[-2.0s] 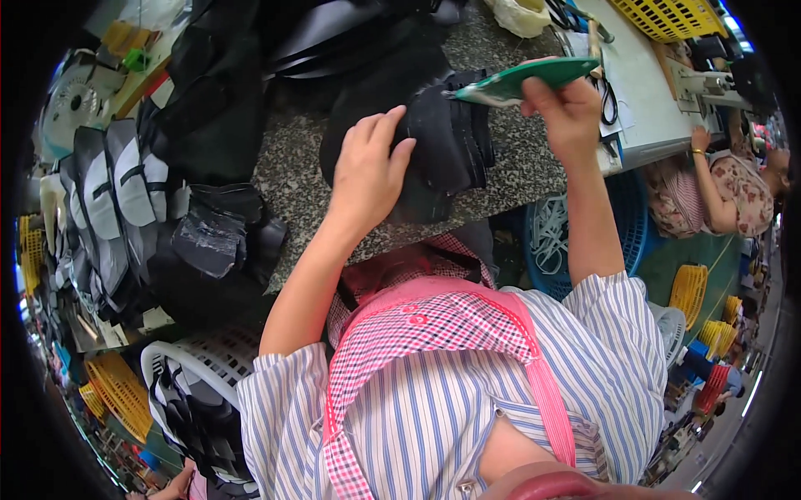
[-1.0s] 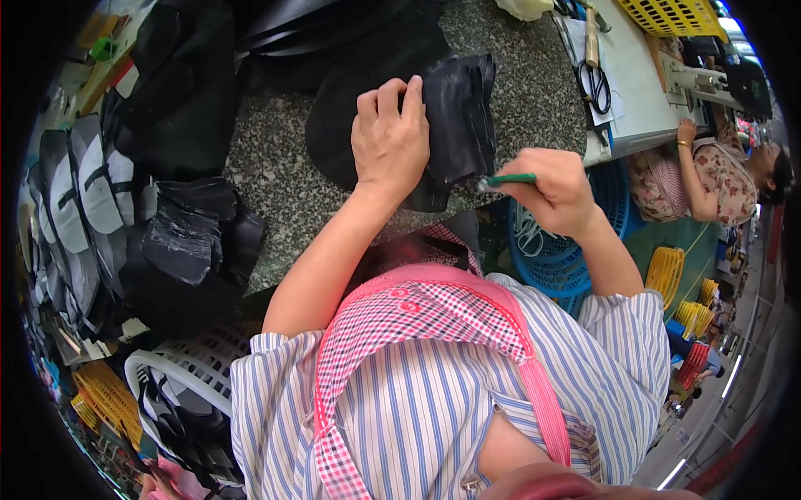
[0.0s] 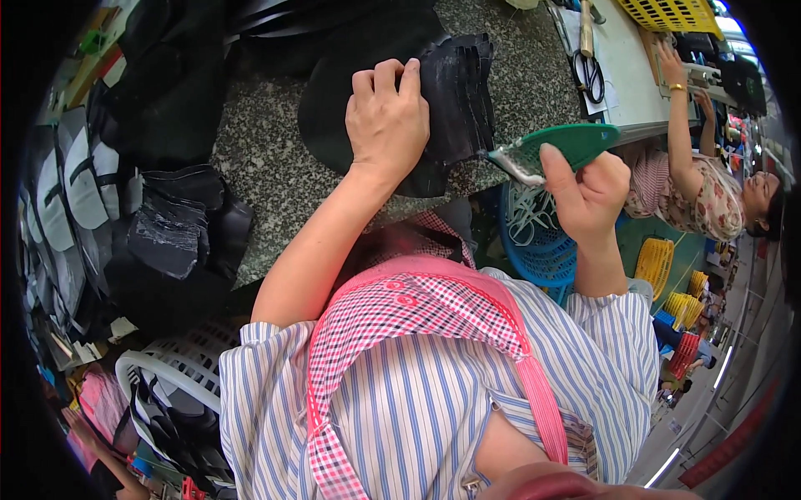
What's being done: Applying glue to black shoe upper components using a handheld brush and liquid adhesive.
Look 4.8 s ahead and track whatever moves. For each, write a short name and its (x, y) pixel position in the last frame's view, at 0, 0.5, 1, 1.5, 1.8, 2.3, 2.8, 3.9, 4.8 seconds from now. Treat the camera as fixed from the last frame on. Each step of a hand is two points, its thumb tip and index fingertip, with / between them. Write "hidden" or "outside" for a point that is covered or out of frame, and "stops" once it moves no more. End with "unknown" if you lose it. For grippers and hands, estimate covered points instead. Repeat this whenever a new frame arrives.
green glue brush: (551, 149) (550, 90) (481, 28) outside (581, 5) (599, 33) (575, 25) (546, 62) (522, 174)
black shoe upper piece: (382, 104) (382, 104) (382, 104) (382, 104) (393, 90) (143, 97) (134, 298) (150, 272) (150, 272)
left hand: (414, 97)/(416, 67) (425, 96)/(416, 63) (433, 96)/(421, 53) (408, 93)/(423, 48) (411, 88)/(418, 55) unknown
right hand: (541, 154)/(546, 149) (556, 92)/(547, 87) (481, 28)/(501, 37) outside (584, 6)/(583, 12) (615, 42)/(613, 42) (596, 34)/(586, 26) (539, 72)/(536, 63) (526, 180)/(524, 171)

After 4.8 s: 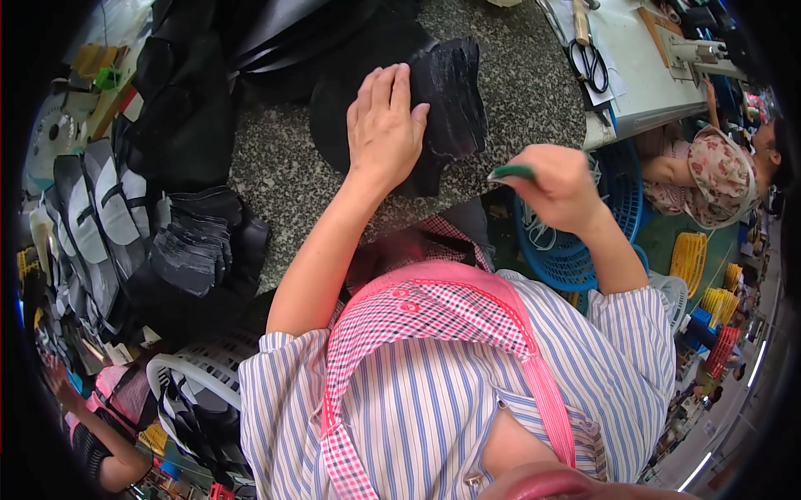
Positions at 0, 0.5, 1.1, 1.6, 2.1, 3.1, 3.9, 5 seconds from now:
green glue brush: (511, 174) (516, 138) (492, 119) (514, 97) (502, 96) (505, 68) (510, 64) outside
black shoe upper piece: (388, 106) (400, 108) (330, 104) (135, 353) (173, 291) (164, 283) stops
stack of black leather pieces: (182, 112) (182, 112) (182, 112) (182, 112) (182, 112) (183, 111) (199, 53) (174, 98)
left hand: (425, 109)/(410, 74) (442, 98)/(419, 80) (302, 65)/(299, 57) (116, 357)/(107, 348) (171, 253)/(146, 249) (163, 117)/(152, 80) (190, 45)/outside (414, 125)/(384, 85)
right hand: (516, 180)/(512, 171) (515, 146)/(515, 139) (501, 129)/(468, 98) (520, 93)/(487, 72) (509, 98)/(483, 86) (513, 66)/(492, 62) (520, 59)/(504, 56) outside

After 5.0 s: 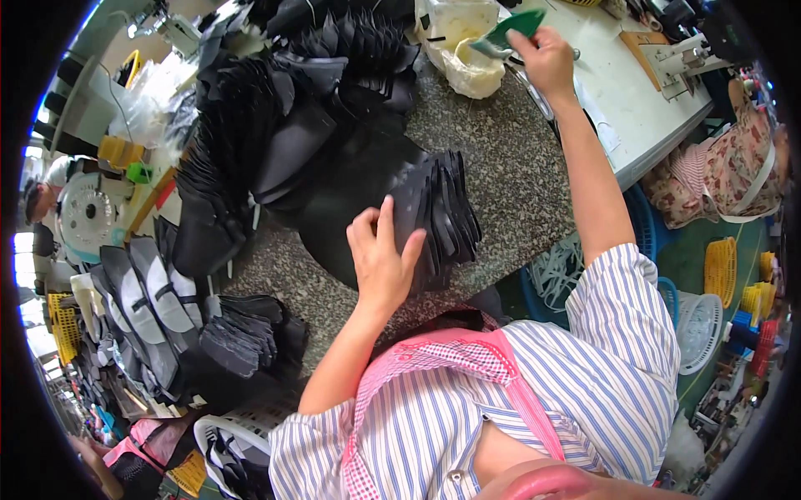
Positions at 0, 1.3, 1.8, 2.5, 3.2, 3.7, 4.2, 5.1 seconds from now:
green glue brush: (508, 34) (487, 214) (495, 207) (557, 190) (494, 173) (494, 196) (479, 119) (488, 236)
black shoe upper piece: (373, 206) (373, 206) (398, 214) (270, 255) (264, 270) stops
left hand: (418, 235)/(388, 202) (434, 191)/(441, 182) (435, 189)/(442, 179) (225, 264)/(208, 242) (339, 222)/(319, 198) (428, 207)/(429, 180) (432, 208)/(430, 181) (431, 189)/(422, 157)
right hand: (508, 39)/(512, 38) (491, 221)/(490, 212) (502, 216)/(501, 210) (569, 186)/(563, 173) (495, 180)/(491, 170) (492, 199)/(491, 198) (479, 122)/(484, 114) (501, 231)/(490, 229)

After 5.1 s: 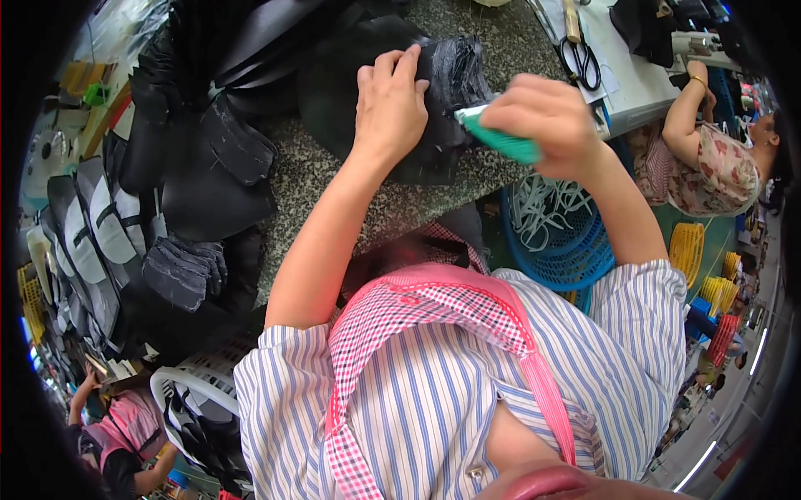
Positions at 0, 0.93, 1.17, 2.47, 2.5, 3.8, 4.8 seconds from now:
green glue brush: (498, 135) outside (555, 0) (514, 100) (517, 87) outside (562, 10)
black shoe upper piece: (376, 100) (77, 288) (171, 209) (201, 192) (201, 192) (201, 192) hidden
black shoe upper piece: hidden (384, 100) (384, 100) (384, 100) (384, 100) (417, 81) (191, 215)
right hand: (512, 133)/(503, 124) outside (568, 2)/outside (507, 121)/(507, 110) (516, 103)/(515, 90) outside (578, 10)/(571, 1)

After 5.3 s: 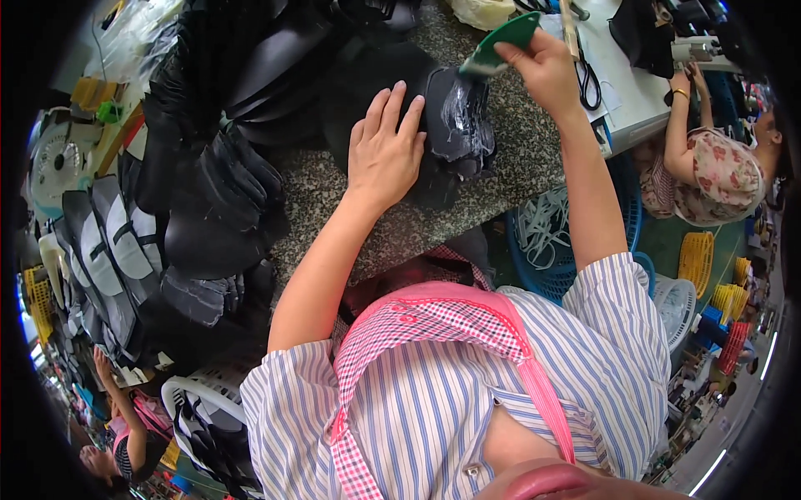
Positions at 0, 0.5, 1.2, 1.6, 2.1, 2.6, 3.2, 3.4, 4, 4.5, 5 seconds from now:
green glue brush: (501, 45) (511, 136) (495, 45) (528, 36) outside (499, 3) stops
black shoe upper piece: (398, 122) (398, 122) (398, 122) (406, 132) (406, 129) (429, 100) (425, 111) (428, 126) (430, 154) (421, 140) (120, 273)
left hand: (420, 137)/(422, 101) (417, 146)/(418, 110) (426, 117)/(432, 84) (428, 112)/(439, 54) (435, 115)/(431, 76) (383, 76)/(383, 56) (402, 112)/(343, 38) (384, 105)/(372, 71) (333, 78)/(346, 92) (348, 82)/(311, 58) (72, 345)/(46, 305)
right hand: (499, 50)/(498, 43) (511, 137)/(508, 126) (493, 45)/(498, 45) (528, 34)/(525, 36) (502, 1)/outside (507, 168)/(542, 58) (518, 83)/(533, 81) (535, 73)/(533, 71) (556, 85)/(529, 41) (471, 83)/(484, 63) (563, 66)/(557, 32)

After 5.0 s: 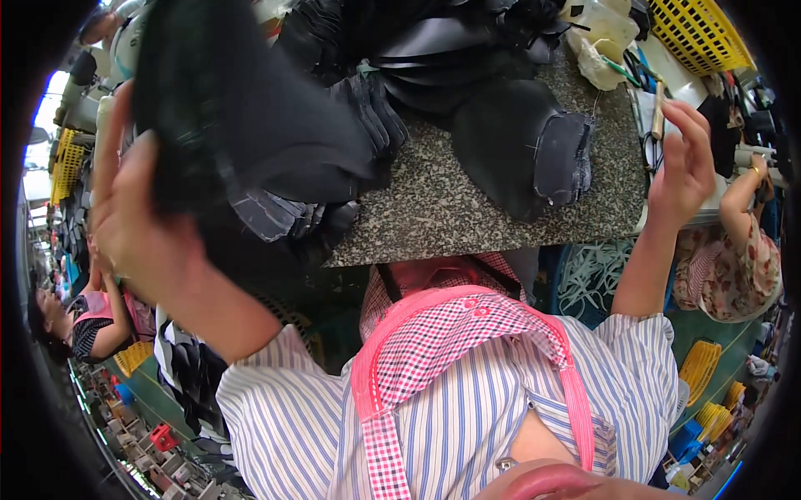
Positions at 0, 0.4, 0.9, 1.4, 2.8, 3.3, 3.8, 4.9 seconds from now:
green glue brush: (618, 70) (618, 70) (652, 60) (634, 132) (630, 119) (657, 93) (665, 77) (625, 141)
black shoe upper piece: (244, 112) (312, 142) (316, 146) (316, 146) (316, 146) (316, 146) hidden hidden
black shoe upper piece: (516, 147) (516, 147) (516, 147) (516, 147) (516, 147) (518, 150) (230, 116) (313, 147)
left hand: (139, 138)/(131, 89) (316, 127)/(303, 107) (524, 161)/(522, 126) (550, 148)/(555, 128) (560, 152)/(572, 130) (553, 151)/(572, 121) (168, 100)/(137, 80) (550, 158)/(557, 131)
right hand: (670, 132)/(671, 108) (629, 84)/(664, 64) (652, 57)/(649, 54) (636, 131)/(627, 125) (628, 116)/(631, 123) (656, 91)/(654, 95) (671, 77)/(669, 85) (620, 143)/(619, 146)

